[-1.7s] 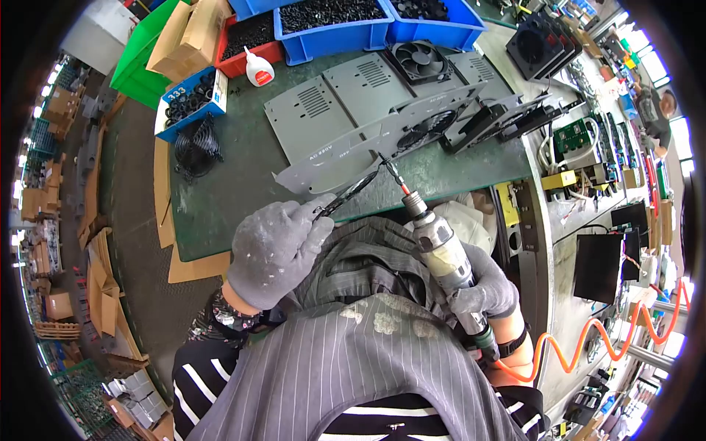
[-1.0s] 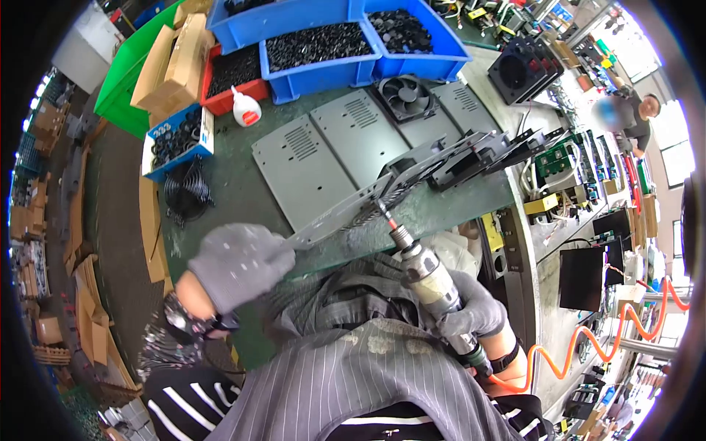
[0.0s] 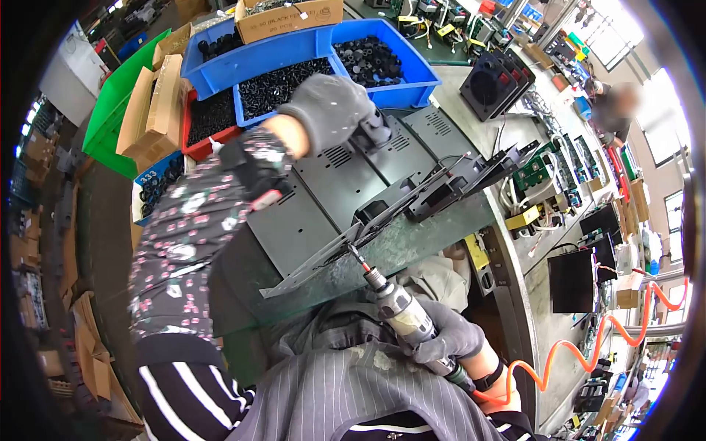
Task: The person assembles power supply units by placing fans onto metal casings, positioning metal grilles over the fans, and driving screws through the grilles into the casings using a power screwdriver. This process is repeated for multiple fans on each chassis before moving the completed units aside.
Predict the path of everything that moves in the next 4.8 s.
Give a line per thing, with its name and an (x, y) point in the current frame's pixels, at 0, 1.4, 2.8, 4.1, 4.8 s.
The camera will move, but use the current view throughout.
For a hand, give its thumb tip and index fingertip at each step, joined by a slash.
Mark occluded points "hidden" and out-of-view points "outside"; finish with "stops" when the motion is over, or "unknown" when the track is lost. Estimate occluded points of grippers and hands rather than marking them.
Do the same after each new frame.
pneumatic screwdriver with orange hose: (410, 322) (410, 320) (405, 320) (380, 343) (390, 327)
gray metal casing: (307, 245) (284, 251) (276, 250) (308, 257) (299, 256)
black cooling fan: (370, 131) (298, 268) (290, 269) hidden hidden
black wire fan grille: (333, 257) (322, 264) (319, 267) (327, 271) (335, 264)
left hand: (352, 115)/(360, 118) (312, 236)/(296, 258) (313, 248)/(290, 264) (275, 265)/(285, 259) (270, 297)/(279, 282)
right hand: (418, 357)/(392, 324) (416, 370)/(399, 328) (416, 365)/(392, 318) (382, 374)/(360, 339) (392, 353)/(384, 324)

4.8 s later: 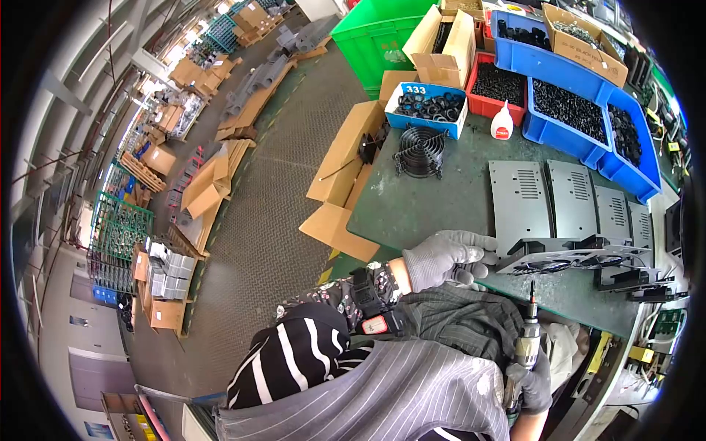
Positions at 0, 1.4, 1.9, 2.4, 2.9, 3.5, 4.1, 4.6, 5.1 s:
pneumatic screwdriver with orange hose: (526, 351) (509, 382) (513, 375) (517, 367) (521, 357) (512, 365) (493, 352) (490, 354) (508, 357)
gray metal casing: (529, 237) (537, 237) (540, 232) (534, 226) (530, 217) (526, 219) (532, 228) stops
black wire fan grille: (543, 266) (538, 256) (539, 254) (535, 248) (532, 242) (529, 245) stops
left hand: (482, 250)/(493, 246) (495, 298)/(489, 279) (519, 275)/(524, 249) (513, 267)/(517, 233) (501, 267)/(505, 229) (465, 219)/(480, 205) (474, 244)/(484, 251) (480, 263)/(481, 272) (487, 229)/(490, 236)
right hand: (512, 370)/(520, 346) (492, 412)/(497, 370) (491, 407)/(500, 361) (497, 398)/(504, 354) (505, 391)/(503, 352) (493, 399)/(494, 358) (475, 378)/(478, 346) (472, 382)/(476, 351) (489, 381)/(495, 352)

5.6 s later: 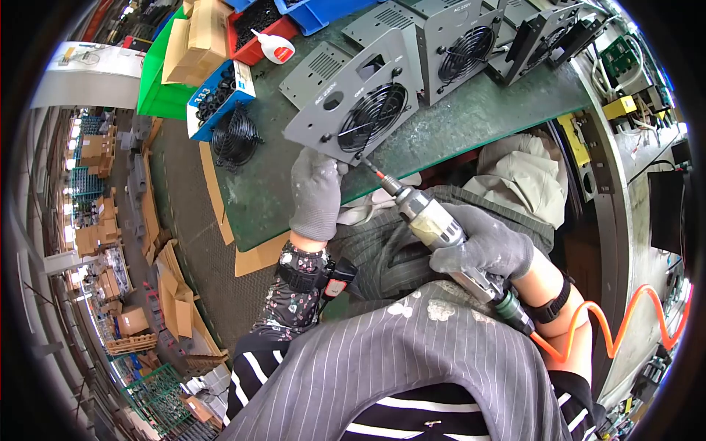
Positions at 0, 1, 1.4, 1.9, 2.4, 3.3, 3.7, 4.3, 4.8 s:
pneumatic screwdriver with orange hose: (439, 229) (440, 236) (457, 231) (456, 260) (462, 268) (490, 232) (489, 221) (482, 204) (481, 199)
left hand: (332, 142)/(342, 150) (318, 146)/(324, 128) (306, 173)/(308, 143) (353, 205)/(365, 169) (367, 198)/(369, 155) (363, 158)/(333, 133) (363, 160)/(343, 135) (372, 143)/(354, 113) (378, 134)/(372, 104)
right hand: (434, 262)/(425, 237) (428, 276)/(419, 235) (447, 266)/(448, 224) (452, 308)/(436, 252) (457, 318)/(445, 264) (491, 277)/(467, 227) (491, 260)/(467, 219) (480, 242)/(461, 198) (492, 221)/(455, 201)

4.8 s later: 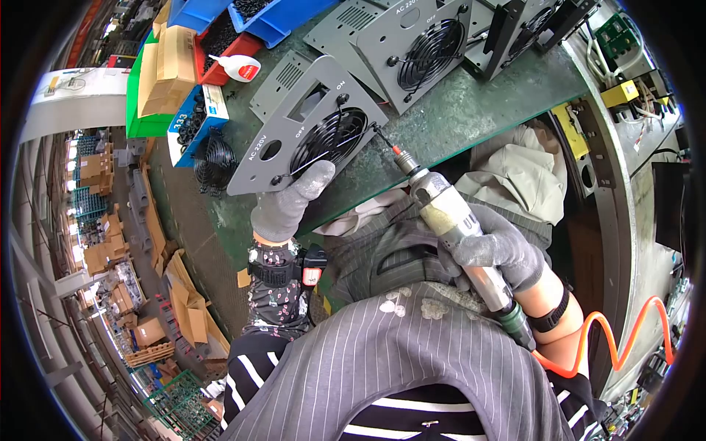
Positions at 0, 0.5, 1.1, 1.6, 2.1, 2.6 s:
pneumatic screwdriver with orange hose: (455, 223) (456, 218) (459, 214) (463, 219) (512, 237) (598, 266)
left hand: (337, 162)/(332, 125) (330, 179)/(321, 133) (340, 174)/(335, 127) (322, 174)/(303, 135) (443, 201)/(484, 180) (559, 287)/(572, 235)
right hand: (462, 254)/(429, 222) (459, 241)/(432, 220) (457, 253)/(429, 200) (452, 273)/(443, 201) (558, 190)/(514, 176) (616, 276)/(631, 243)

